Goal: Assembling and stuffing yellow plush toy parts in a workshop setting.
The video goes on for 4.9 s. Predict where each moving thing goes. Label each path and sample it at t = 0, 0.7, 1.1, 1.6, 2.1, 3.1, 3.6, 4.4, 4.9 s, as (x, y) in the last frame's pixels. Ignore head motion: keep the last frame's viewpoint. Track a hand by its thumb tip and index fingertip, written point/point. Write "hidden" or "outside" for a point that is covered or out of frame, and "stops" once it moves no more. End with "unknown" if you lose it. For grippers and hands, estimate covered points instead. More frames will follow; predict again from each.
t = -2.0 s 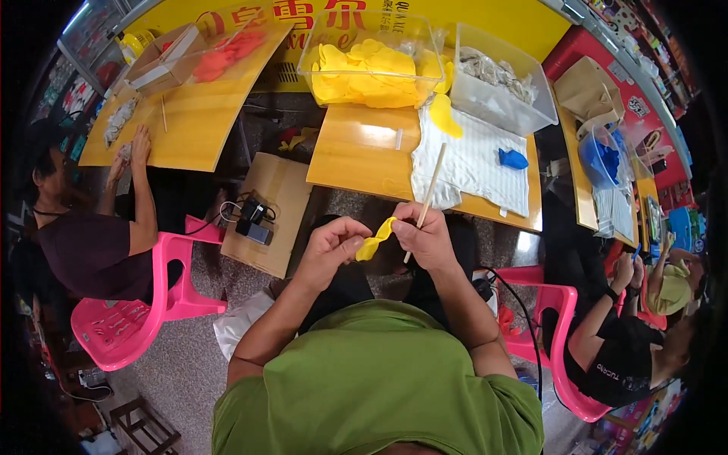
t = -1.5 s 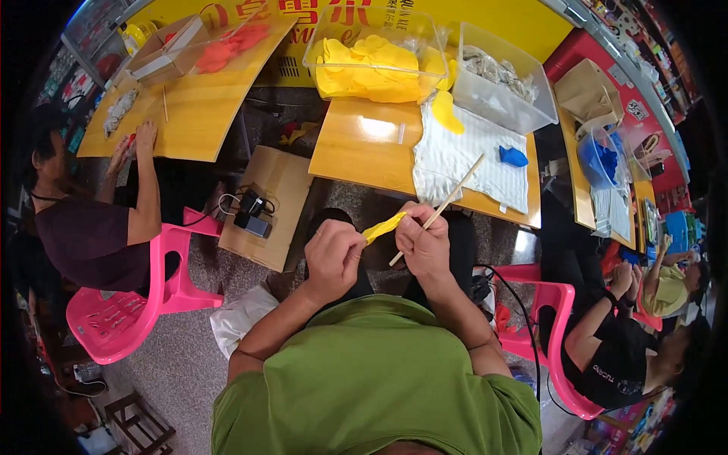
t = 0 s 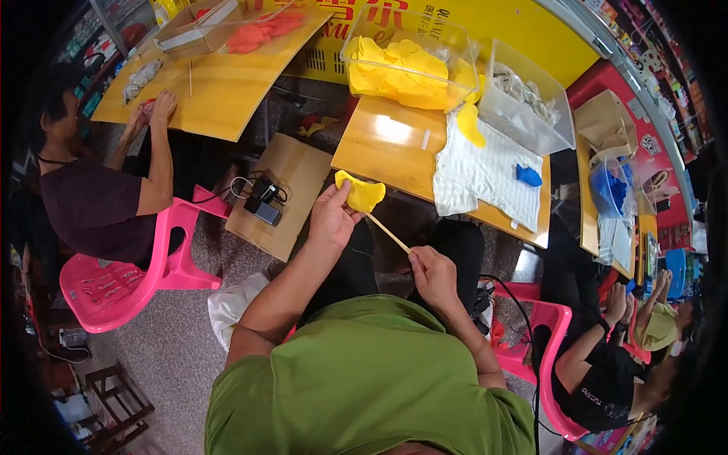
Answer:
yellow plush fabric shell: (362, 193) (364, 195) (368, 197) (364, 197) (368, 202) (369, 202) (367, 204) (392, 212) (396, 232)
wooden stick: (395, 239) (393, 241) (393, 239) (393, 241) (391, 251) (393, 248) (393, 248) (401, 246) (401, 254)
left hand: (345, 180)/(351, 177) (347, 183)/(357, 180) (351, 188)/(360, 185) (348, 187)/(356, 186) (353, 189)/(355, 192) (355, 190)/(357, 193) (353, 192)/(355, 194) (385, 211)/(385, 207) (388, 212)/(390, 210)
right hand: (412, 256)/(413, 253) (410, 258)/(411, 255) (408, 259)/(407, 257) (409, 262)/(408, 259) (406, 266)/(406, 262) (410, 269)/(410, 264) (411, 269)/(412, 266) (409, 257)/(404, 256) (405, 261)/(397, 257)

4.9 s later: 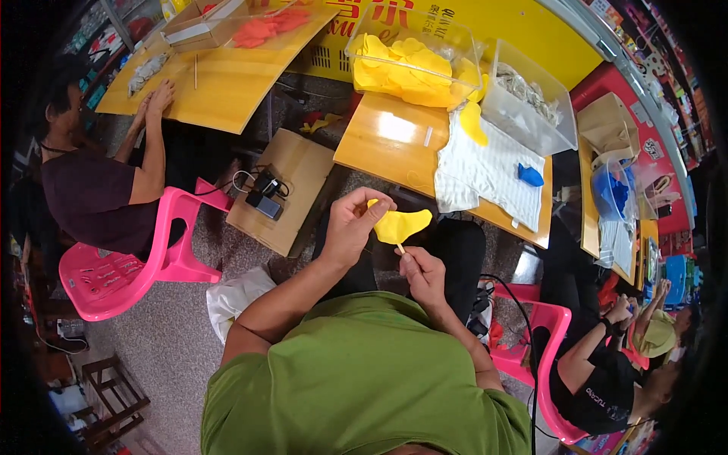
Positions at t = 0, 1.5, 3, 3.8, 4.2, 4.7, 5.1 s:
left hand: (389, 204)/(391, 203) (393, 219)/(384, 220) (383, 214)/(385, 214) (378, 215)/(379, 214) (382, 221)/(385, 220) (376, 219)/(380, 218) (376, 221)/(373, 226)
right hand: (405, 256)/(397, 252) (405, 265)/(400, 260) (409, 258)/(404, 256) (404, 263)/(403, 259) (401, 265)/(394, 265) (403, 266)/(395, 268) (399, 264)/(388, 265)

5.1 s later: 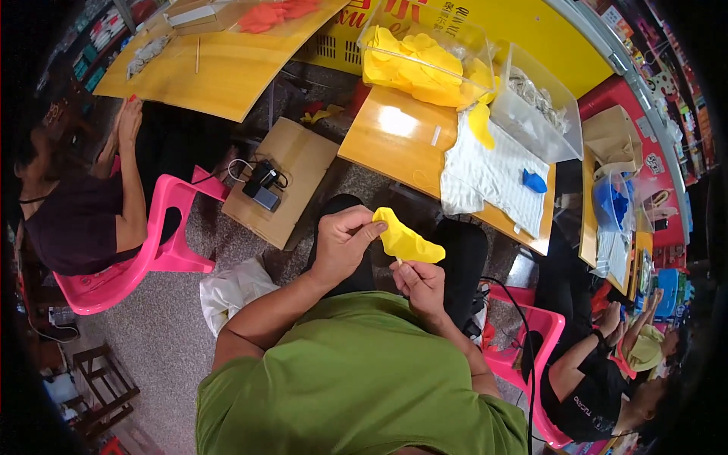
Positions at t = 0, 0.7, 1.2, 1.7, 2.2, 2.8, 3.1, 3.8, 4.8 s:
yellow plush fabric shell: (405, 240) (402, 236) (395, 231) (396, 222) (392, 224) (384, 239) (380, 238) (388, 237) (391, 243)
wooden stick: (399, 260) (398, 256) (400, 257) (411, 248) (399, 254) (405, 258) (399, 258) (400, 265) (401, 266)
left hand: (383, 223)/(379, 227) (379, 222)/(373, 230) (373, 219)/(374, 223) (370, 230)/(374, 227) (386, 220)/(392, 193) (394, 222)/(387, 223) (383, 210)/(387, 217) (381, 208)/(384, 214) (389, 220)/(386, 227)
right hand: (403, 266)/(391, 266) (402, 266)/(395, 265) (404, 265)/(395, 265) (416, 258)/(405, 263) (407, 267)/(396, 269) (407, 265)/(399, 265) (402, 266)/(393, 268) stops

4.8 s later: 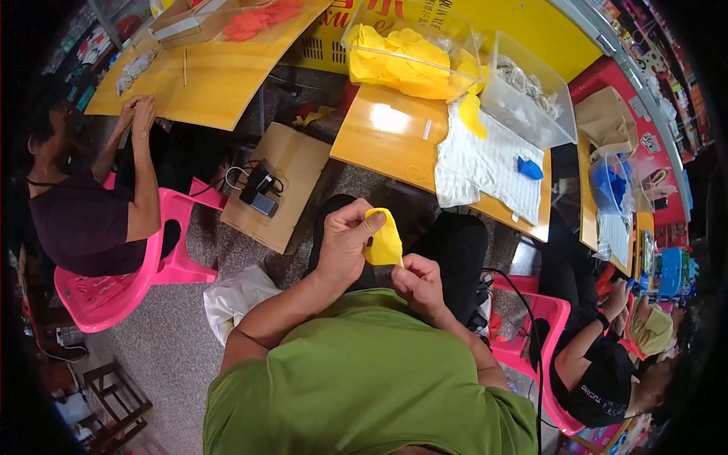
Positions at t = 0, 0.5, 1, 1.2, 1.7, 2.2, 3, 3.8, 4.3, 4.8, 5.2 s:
yellow plush fabric shell: (386, 240) (382, 243) (382, 245) (392, 237) (369, 174) (413, 141) stops
wooden stick: (402, 263) (396, 260) (393, 260) (398, 257) (460, 183) (463, 148) (466, 155) stops
clear packet of beige filling: hidden hidden hidden hidden hidden hidden (538, 105) (475, 152) (394, 208) (376, 223) (375, 227)
left hand: (383, 217)/(381, 225) (387, 224)/(377, 232) (368, 213)/(372, 219) (388, 229)/(390, 223) (370, 169)/(371, 161) (400, 141)/(393, 122) unknown
right hand: (398, 267)/(393, 274) (397, 267)/(389, 273) (398, 267)/(392, 276) (401, 265)/(392, 276) (460, 213)/(460, 204) (481, 154)/(484, 144) (535, 100)/(537, 100) (511, 129)/(506, 125) (418, 213)/(393, 208) (387, 233)/(382, 217) (385, 240)/(385, 217)

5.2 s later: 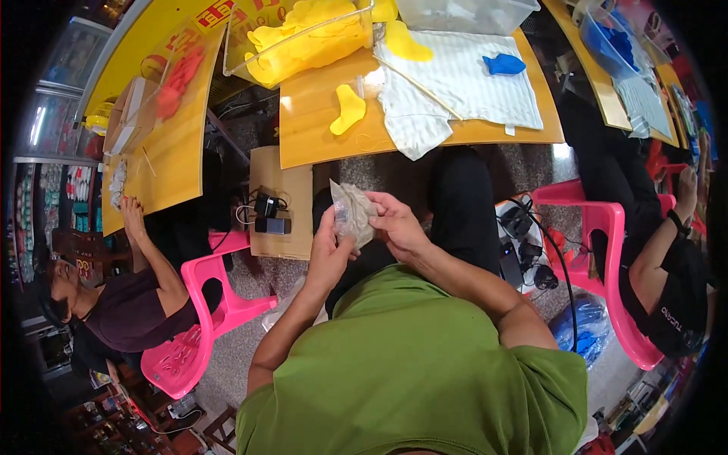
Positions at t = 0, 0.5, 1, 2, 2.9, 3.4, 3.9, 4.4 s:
clear packet of beige filling: (354, 214) (365, 229) (361, 221) (371, 226) (380, 239) (380, 236) (394, 212) (415, 182)
left hand: (355, 238)/(343, 206) (368, 247)/(371, 224) (353, 220)/(355, 203) (353, 219)/(359, 208) (378, 249)/(372, 230) (370, 233)/(365, 224) (362, 186)/(360, 190) (362, 112)/(346, 109)
right hand: (369, 222)/(361, 199) (376, 230)/(362, 204) (375, 227)/(377, 222) (397, 224)/(392, 212) (395, 252)/(387, 238) (385, 243)/(379, 240) (393, 226)/(388, 221) (412, 181)/(402, 180)

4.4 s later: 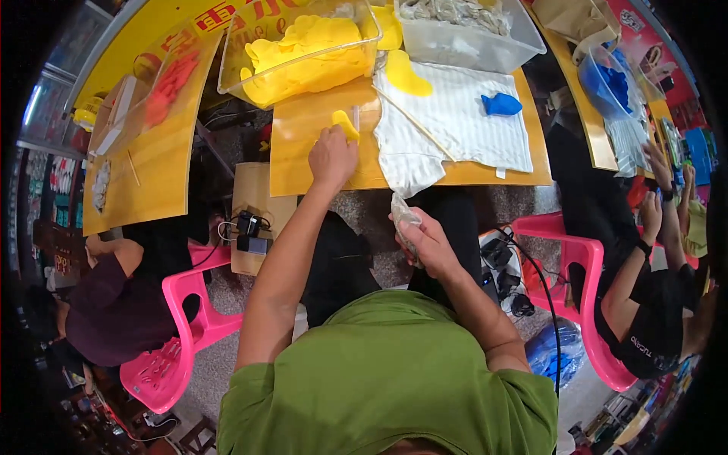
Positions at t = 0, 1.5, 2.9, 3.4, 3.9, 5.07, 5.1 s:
yellow plush fabric shell: (345, 126) (357, 152) (358, 238) (358, 233) (354, 232) stops
clear packet of beige filling: (405, 222) (403, 230) (382, 228) (363, 250) (367, 248) (372, 258) (372, 258)
left hand: (355, 142)/(339, 137) (353, 161)/(347, 159) (352, 244)/(345, 244) (347, 240)/(345, 237) (351, 251)/(351, 245) stops
right hand: (403, 221)/(392, 218) (399, 225)/(390, 228) (366, 239)/(373, 229) (367, 259)/(356, 252) (365, 255)/(366, 247) (373, 255)/(373, 247) (372, 258)/(371, 250)

